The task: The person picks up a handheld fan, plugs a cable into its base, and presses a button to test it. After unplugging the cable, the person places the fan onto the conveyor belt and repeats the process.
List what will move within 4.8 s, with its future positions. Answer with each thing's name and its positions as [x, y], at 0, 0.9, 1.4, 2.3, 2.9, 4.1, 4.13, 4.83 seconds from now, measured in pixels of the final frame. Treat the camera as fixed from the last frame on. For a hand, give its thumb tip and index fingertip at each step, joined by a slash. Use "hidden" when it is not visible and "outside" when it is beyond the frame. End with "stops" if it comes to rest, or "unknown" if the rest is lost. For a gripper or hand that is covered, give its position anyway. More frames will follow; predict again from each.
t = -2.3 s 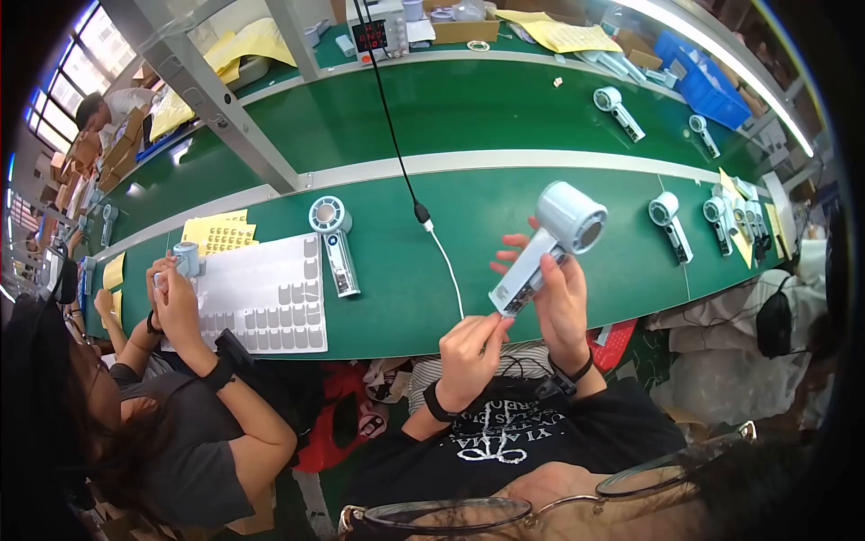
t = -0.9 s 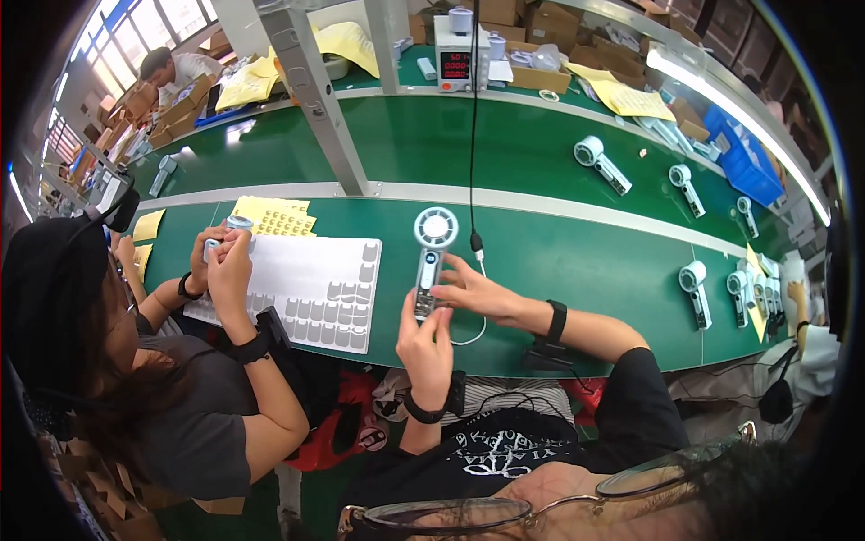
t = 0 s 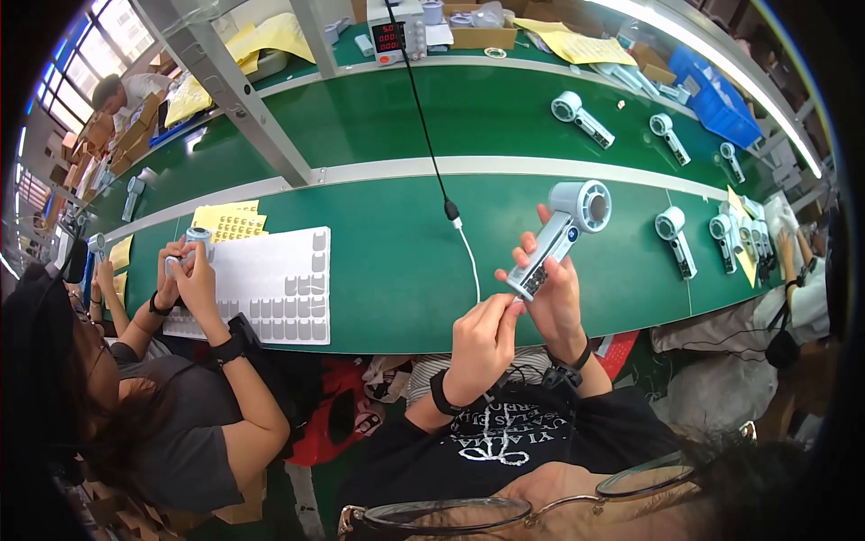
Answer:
light blue handheld fan: [557, 239] [546, 245] [530, 238] [538, 102] [664, 153] stops
light blue handheld fan: [192, 249] [192, 249] [192, 249] [192, 249] [513, 240] [541, 245] [540, 244] [494, 263]
white charging cable: [473, 265] [473, 266] [469, 259] [457, 280] [454, 235] [456, 276] [456, 275] [450, 258]
left hand: [514, 303]/[514, 305] [507, 324]/[508, 322] [493, 315]/[491, 304] [397, 274]/[388, 274] [494, 299]/[488, 291] [500, 319]/[501, 324] [499, 320]/[500, 324] [484, 343]/[483, 329]
right hand: [545, 259]/[540, 210] [502, 281]/[533, 221] [513, 261]/[580, 204] [541, 122]/[564, 80] [480, 280]/[473, 218] [508, 284]/[516, 222] [507, 286]/[514, 223] [470, 317]/[470, 242]

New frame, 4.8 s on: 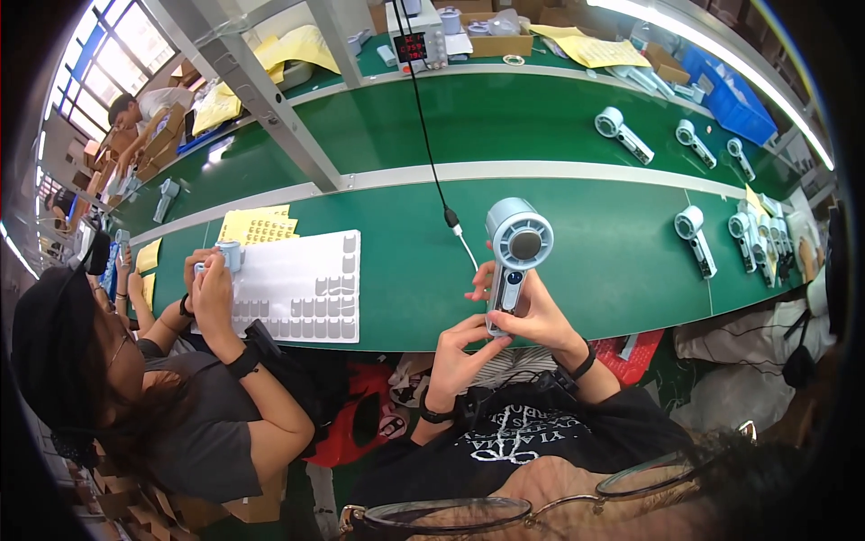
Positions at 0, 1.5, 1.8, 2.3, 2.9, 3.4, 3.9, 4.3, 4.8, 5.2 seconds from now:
light blue handheld fan: [514, 261] [630, 221] [607, 207] [557, 110] [648, 142] stops
light blue handheld fan: [222, 258] [222, 258] [222, 258] [222, 258] [222, 258] [222, 258] [222, 258] [346, 235] [362, 220] [451, 291]
white charging cable: [472, 260] [466, 289] [459, 275] [460, 270] [461, 278] [473, 309] [433, 297] [423, 307] [441, 288] [443, 282]
left hand: [505, 342]/[503, 329] [508, 345]/[504, 336] [492, 327]/[488, 318] [485, 321]/[481, 313] [471, 328]/[470, 317] [448, 350]/[446, 309] [414, 333]/[417, 306] [404, 330]/[417, 325] [417, 329]/[428, 329] [462, 330]/[469, 328]
right hand: [491, 315]/[491, 243] [605, 234]/[615, 189] [611, 221]/[604, 153] [564, 124]/[571, 91] [527, 261]/[508, 225] [461, 329]/[444, 303] [386, 240]/[387, 235] [358, 241]/[386, 222] [385, 225]/[393, 199] [478, 273]/[457, 237]

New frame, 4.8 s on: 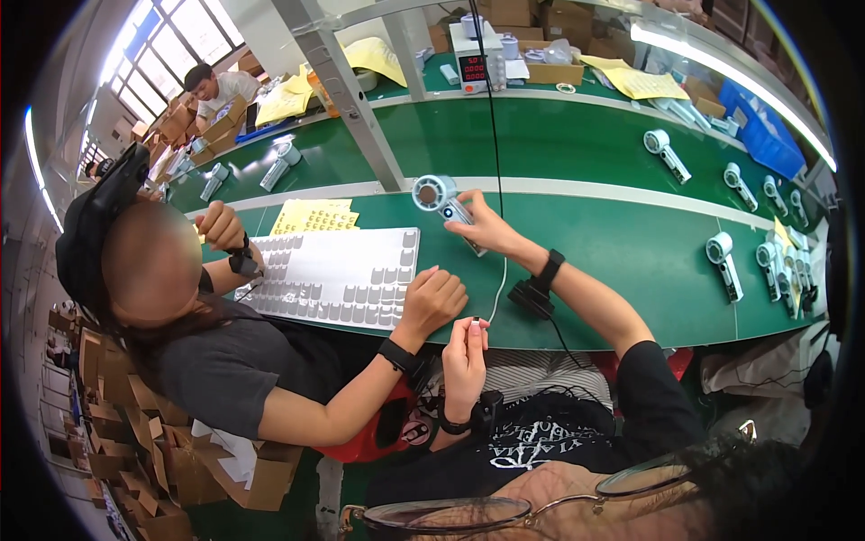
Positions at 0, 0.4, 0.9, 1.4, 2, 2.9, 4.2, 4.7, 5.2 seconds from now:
light blue handheld fan: [447, 210] [585, 206] [617, 212] [585, 222] [568, 232] [435, 244] [365, 265] [689, 204] [639, 189]
white charging cable: [501, 288] [505, 281] [526, 284] [506, 290] [502, 291] [499, 279] [490, 258] [492, 279] [487, 270]
left hand: [476, 324]/[484, 326] [518, 327]/[524, 327] [546, 334]/[548, 334] [535, 334]/[536, 337] [530, 331]/[528, 336] [531, 332]/[525, 319] [509, 330]/[501, 319] [512, 329]/[505, 322] [516, 320]/[509, 312]
right hand: [451, 229]/[459, 207] [541, 271]/[522, 241] [564, 280]/[543, 253] [540, 291]/[542, 250] [534, 291]/[544, 253] [516, 303]/[522, 252] [500, 290]/[531, 217] [683, 210]/[726, 176] [647, 194]/[670, 162]

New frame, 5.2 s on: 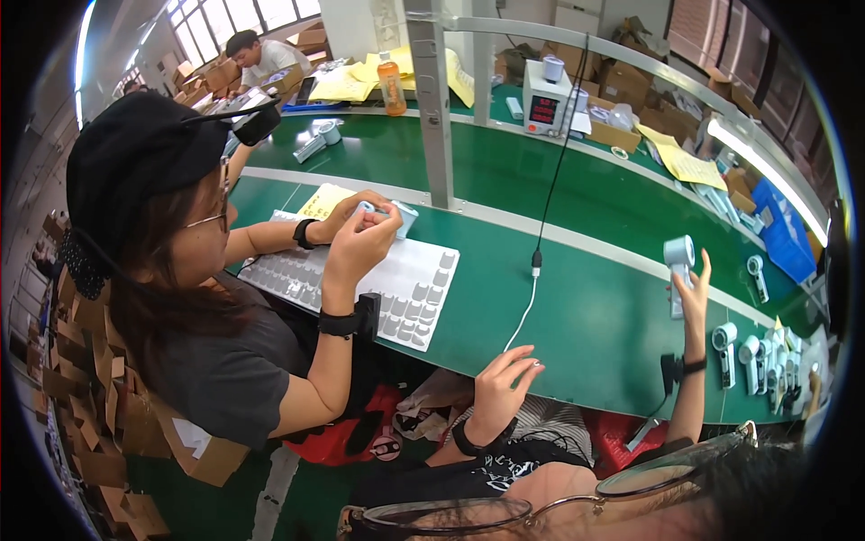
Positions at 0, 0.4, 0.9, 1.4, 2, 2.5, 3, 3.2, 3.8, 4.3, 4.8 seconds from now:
light blue handheld fan: [679, 272] [673, 218] [738, 253] stops
light blue handheld fan: [392, 216] [392, 216] [392, 216] [392, 216] [392, 216] [392, 216] [495, 249] [528, 254] [657, 290] [662, 297] [671, 296]
white charging cable: [524, 314] [533, 313] [527, 317] [523, 317] [518, 317] [523, 329] [530, 329] [530, 330] [570, 320] [543, 321] [551, 320]
left hand: [540, 368]/[535, 359] [540, 369]/[536, 362] [541, 368]/[538, 361] [550, 369]/[548, 364] [542, 368]/[543, 364] [544, 378]/[546, 373] [537, 373]/[539, 369] [532, 368]/[533, 365] [587, 366]/[586, 361] [576, 367]/[575, 364] [569, 376]/[566, 372]
right hand: [677, 275]/[704, 250] [656, 245]/[665, 218] [619, 332]/[624, 295] unknown

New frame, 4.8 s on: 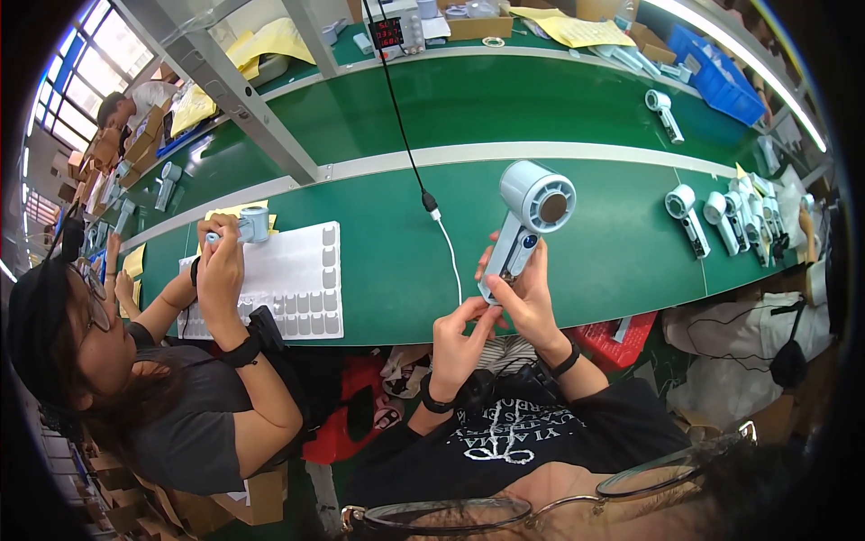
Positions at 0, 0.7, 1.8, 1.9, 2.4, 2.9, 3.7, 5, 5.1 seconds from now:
light blue handheld fan: [523, 229] [517, 232] [597, 152] [578, 117] [546, 85] [633, 104] stops
light blue handheld fan: [242, 227] [242, 227] [242, 227] [242, 227] [242, 227] [354, 272] [504, 278] [481, 196] [483, 199]
left hand: [496, 311]/[493, 307] [490, 314]/[487, 303] [471, 307]/[468, 302] [473, 306]/[470, 301] [434, 297]/[427, 293] [416, 294]/[411, 290] [486, 315]/[479, 306] [479, 311]/[478, 315] [479, 312]/[478, 316]
right hand: [488, 279]/[510, 227] [481, 287]/[512, 227] [597, 171]/[642, 106] [573, 133]/[618, 77] [551, 108]/[546, 71] [415, 270]/[410, 242] [533, 249]/[515, 208] [474, 274]/[483, 213] [473, 277]/[482, 215]

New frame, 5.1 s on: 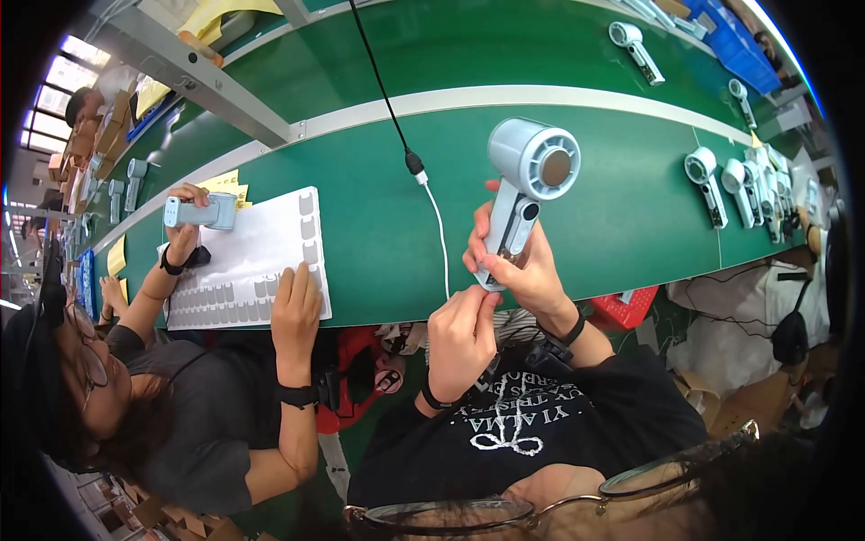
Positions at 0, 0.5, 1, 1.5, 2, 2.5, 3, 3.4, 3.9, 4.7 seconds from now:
light blue handheld fan: [522, 200] [626, 358] [790, 249] [766, 215] [652, 362] [672, 88] [574, 30] [614, 34] stops
white charging cable: [442, 234] [449, 234] [467, 224] [496, 200] [481, 209] [447, 214] [453, 207] [453, 209] [441, 229] [434, 223]
left hand: [489, 294]/[487, 298] [493, 302]/[490, 304] [526, 294]/[522, 279] [543, 272]/[537, 257] [524, 289]/[518, 277] [449, 279]/[443, 275] [454, 267]/[449, 264] [449, 269]/[459, 268] [433, 279]/[447, 281] [439, 276]/[441, 269]
right hand: [483, 259]/[492, 178] [480, 269]/[493, 181] [534, 260]/[557, 162] [562, 228]/[577, 165] [550, 225]/[539, 183] [662, 115]/[699, 67] [568, 48]/[588, 16] [585, 112]/[573, 61] [463, 270]/[422, 249] [449, 269]/[435, 253]

